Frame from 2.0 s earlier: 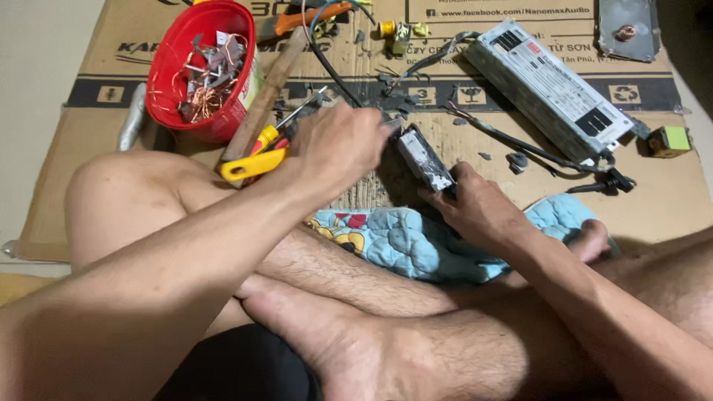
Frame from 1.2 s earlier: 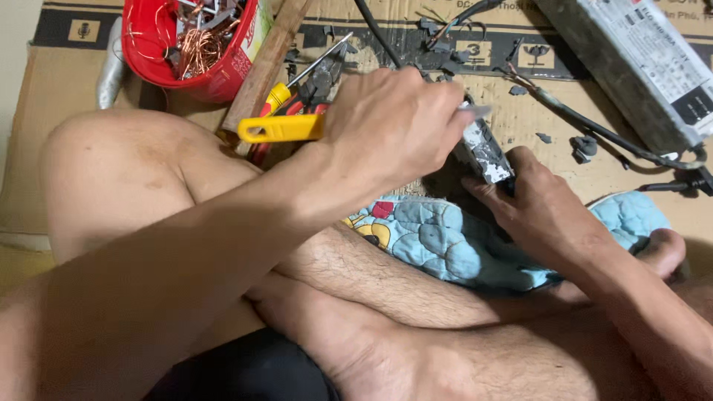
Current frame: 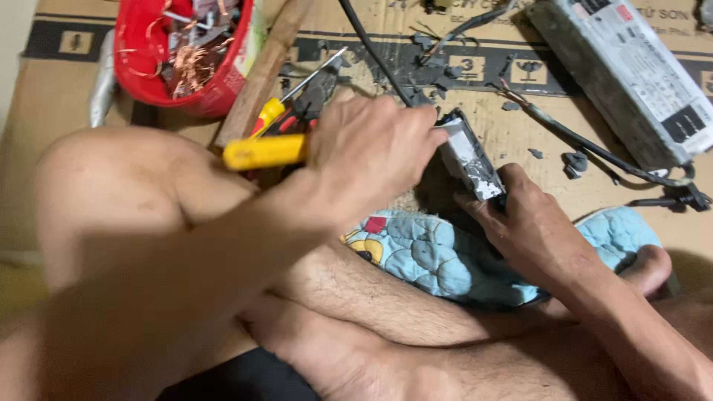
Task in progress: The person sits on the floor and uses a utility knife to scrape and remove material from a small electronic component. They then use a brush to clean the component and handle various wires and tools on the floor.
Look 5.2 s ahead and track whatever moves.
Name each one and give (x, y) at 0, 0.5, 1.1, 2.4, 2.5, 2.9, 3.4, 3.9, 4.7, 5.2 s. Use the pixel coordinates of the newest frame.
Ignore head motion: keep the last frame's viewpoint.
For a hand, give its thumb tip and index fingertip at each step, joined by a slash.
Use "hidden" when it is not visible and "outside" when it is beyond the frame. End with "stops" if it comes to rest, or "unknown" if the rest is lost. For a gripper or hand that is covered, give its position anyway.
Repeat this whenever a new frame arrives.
yellow-handled knife: (303, 149) (271, 141) (310, 155) (283, 192) (283, 192) (283, 192) (283, 192) (283, 192) (456, 202) (302, 211)
small electronic module with black cable: (470, 158) (465, 159) (503, 142) (500, 161) (488, 174) (501, 187) (495, 180) (492, 180) (499, 173) (500, 172)
orange-handled paintbrush: outside outside outside (404, 0) (474, 82) (452, 122) (484, 69) (350, 26) (334, 106) (334, 106)
left hand: (445, 127)/(417, 136) (390, 106)/(376, 117) (310, 113)/(302, 96) outside/(423, 8) (494, 37)/(485, 60) (456, 106)/(460, 114) (524, 21)/(495, 53) (413, 32)/(377, 9) (425, 166)/(408, 194) (430, 114)/(426, 160)
right hand: (464, 200)/(504, 207) (460, 200)/(501, 207) (501, 191)/(527, 175) (499, 206)/(530, 210) (491, 215)/(521, 217) (492, 216)/(521, 234) (490, 218)/(519, 234) (486, 218)/(518, 242) (487, 218)/(520, 208) (486, 205)/(518, 205)

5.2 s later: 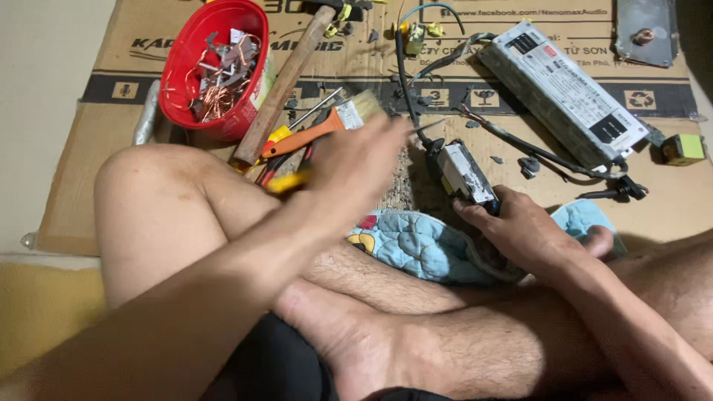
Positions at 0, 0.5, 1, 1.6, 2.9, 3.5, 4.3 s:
yellow-handled knife: (306, 177) (289, 170) (321, 172) (311, 162) (322, 155) (322, 149) (324, 158)
left hand: (402, 127)/(402, 164) (369, 163)/(383, 160) (425, 159)/(407, 167) (412, 155)/(395, 163) (416, 154)/(400, 156) (412, 156)/(395, 159) (426, 159)/(408, 158)
right hand: (455, 199)/(487, 205) (463, 205)/(484, 205) (463, 206)/(485, 206) (466, 208)/(482, 208) (461, 213)/(482, 206) (459, 211)/(481, 207) (456, 210)/(481, 209)

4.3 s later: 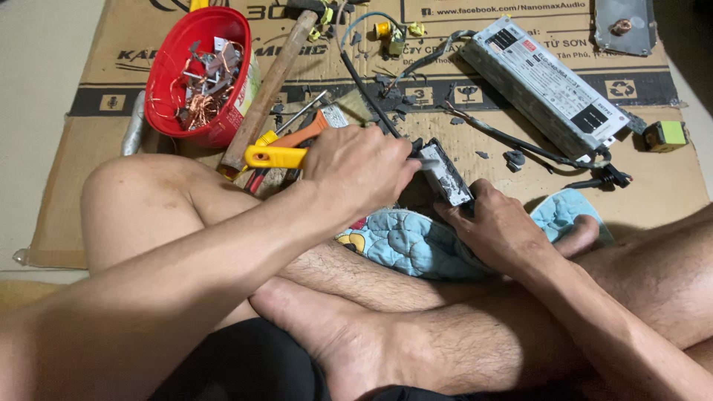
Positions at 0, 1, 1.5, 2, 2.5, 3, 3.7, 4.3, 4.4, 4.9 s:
yellow-handled knife: (303, 158) (323, 139) (320, 121) (312, 128) (309, 132) (310, 119) (299, 132) (304, 175) (303, 175) (304, 188)
small electronic module with black cable: (444, 175) (443, 173) (444, 171) (436, 181) (435, 179) (434, 178) (430, 186) stops
left hand: (410, 156)/(393, 156) (413, 141)/(402, 144) (414, 134)/(404, 136) (410, 146)/(388, 157) (405, 156)/(389, 155) (402, 149)/(391, 150) (400, 157)/(386, 156) (398, 169)/(384, 165) stops
right hand: (443, 206)/(470, 204) (445, 205)/(468, 202) (449, 206)/(470, 199) (436, 196)/(481, 216) (437, 190)/(470, 216) (432, 188)/(464, 215) (420, 196)/(460, 205) stops

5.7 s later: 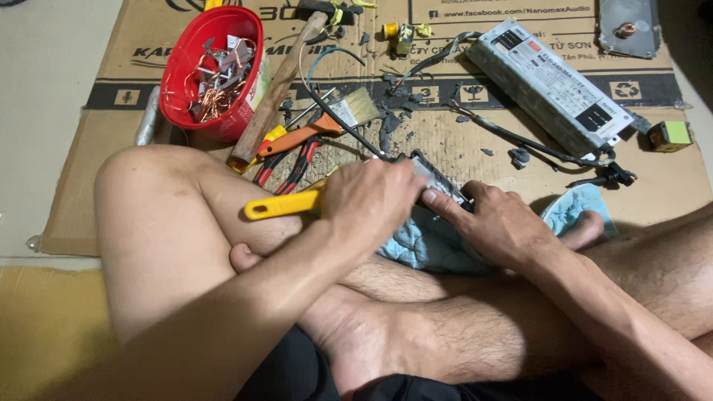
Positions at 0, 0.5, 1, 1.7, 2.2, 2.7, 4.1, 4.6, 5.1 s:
yellow-handled knife: (317, 199) (310, 193) (306, 187) (310, 191) (326, 180) (317, 185) hidden hidden (295, 132)
small electronic module with black cable: (438, 182) (438, 180) (434, 180) (433, 183) (441, 189) (438, 184) (448, 163) (438, 115) (417, 167)
left hand: (409, 169)/(401, 180) (405, 165)/(391, 176) (398, 158)/(385, 169) (415, 178)/(398, 185) (424, 185)/(414, 190) (405, 185)/(399, 193) (472, 151)/(435, 159) (452, 96)/(419, 101) (387, 181)/(390, 163)
right hand: (426, 190)/(466, 203) (430, 186)/(466, 204) (428, 185)/(464, 205) (440, 215)/(461, 197) (444, 216)/(459, 202) (444, 216)/(460, 202) (431, 192)/(436, 167) (455, 163)/(464, 162) (425, 208)/(439, 159)

